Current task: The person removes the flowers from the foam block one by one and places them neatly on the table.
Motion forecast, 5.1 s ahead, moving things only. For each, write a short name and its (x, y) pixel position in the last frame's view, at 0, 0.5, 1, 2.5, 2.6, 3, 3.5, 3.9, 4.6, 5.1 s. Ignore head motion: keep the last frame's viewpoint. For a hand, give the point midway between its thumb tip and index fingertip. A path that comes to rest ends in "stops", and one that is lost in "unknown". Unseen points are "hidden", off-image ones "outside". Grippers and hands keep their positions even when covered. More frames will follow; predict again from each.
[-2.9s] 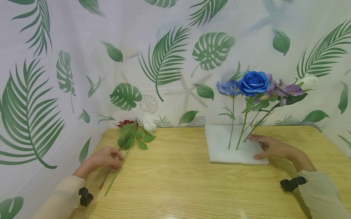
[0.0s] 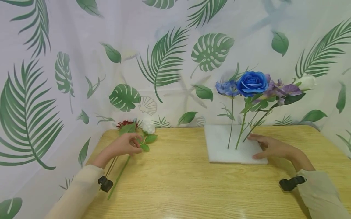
left hand: (151, 142) (178, 131) (215, 127) (245, 126) (244, 126) (244, 126) (245, 126) (245, 127) (243, 130) (242, 130)

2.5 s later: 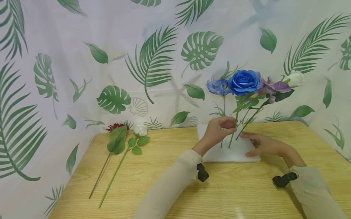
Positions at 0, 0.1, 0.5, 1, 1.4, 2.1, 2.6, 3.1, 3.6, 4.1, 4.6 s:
blue rose with leafy stem: (240, 102) (240, 103) (239, 102) (241, 103) (242, 102) (239, 102) (237, 103) (241, 104) (238, 103) (231, 104) (231, 102)

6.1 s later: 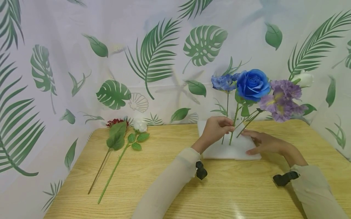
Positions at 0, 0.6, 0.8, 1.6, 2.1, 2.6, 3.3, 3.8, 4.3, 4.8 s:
blue rose with leafy stem: (242, 102) (242, 96) (240, 95) (218, 100) (197, 100) (176, 107) (151, 122) (146, 131) (143, 136) (140, 142)
left hand: (235, 125) (234, 122) (230, 123) (208, 126) (190, 128) (169, 131) (147, 144) (144, 150) (142, 155) (142, 158)

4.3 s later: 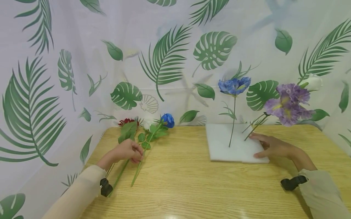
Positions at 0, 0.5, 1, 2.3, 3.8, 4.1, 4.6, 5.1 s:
blue rose with leafy stem: (152, 136) (149, 141) (146, 140) (147, 143) stops
left hand: (151, 153) (151, 157) (148, 155) (148, 157) (154, 146) (165, 141) (193, 133) (217, 130)

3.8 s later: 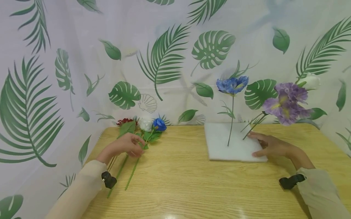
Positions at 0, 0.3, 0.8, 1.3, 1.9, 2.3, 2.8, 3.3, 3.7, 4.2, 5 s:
light blue flower with thin stem: (233, 100) (233, 100) (233, 100) (233, 100) (233, 100) (233, 101) (236, 102) (236, 103) (234, 101) (234, 98) (218, 98)
left hand: (153, 145) (165, 140) (193, 131) (216, 128) (231, 129) (233, 129) (234, 132) (234, 135) (234, 133) (233, 130) (221, 130)

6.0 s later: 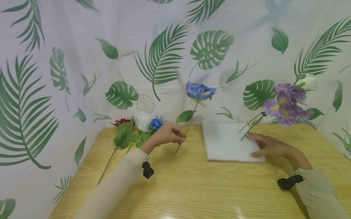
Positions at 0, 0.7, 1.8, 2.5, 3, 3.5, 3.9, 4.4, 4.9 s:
light blue flower with thin stem: (196, 106) (177, 112) (164, 126) (165, 136) (160, 136) (160, 136) (163, 138) stops
left hand: (190, 137) (170, 142) (163, 151) (163, 161) (162, 159) (161, 158) (163, 160) (165, 160) (165, 159)

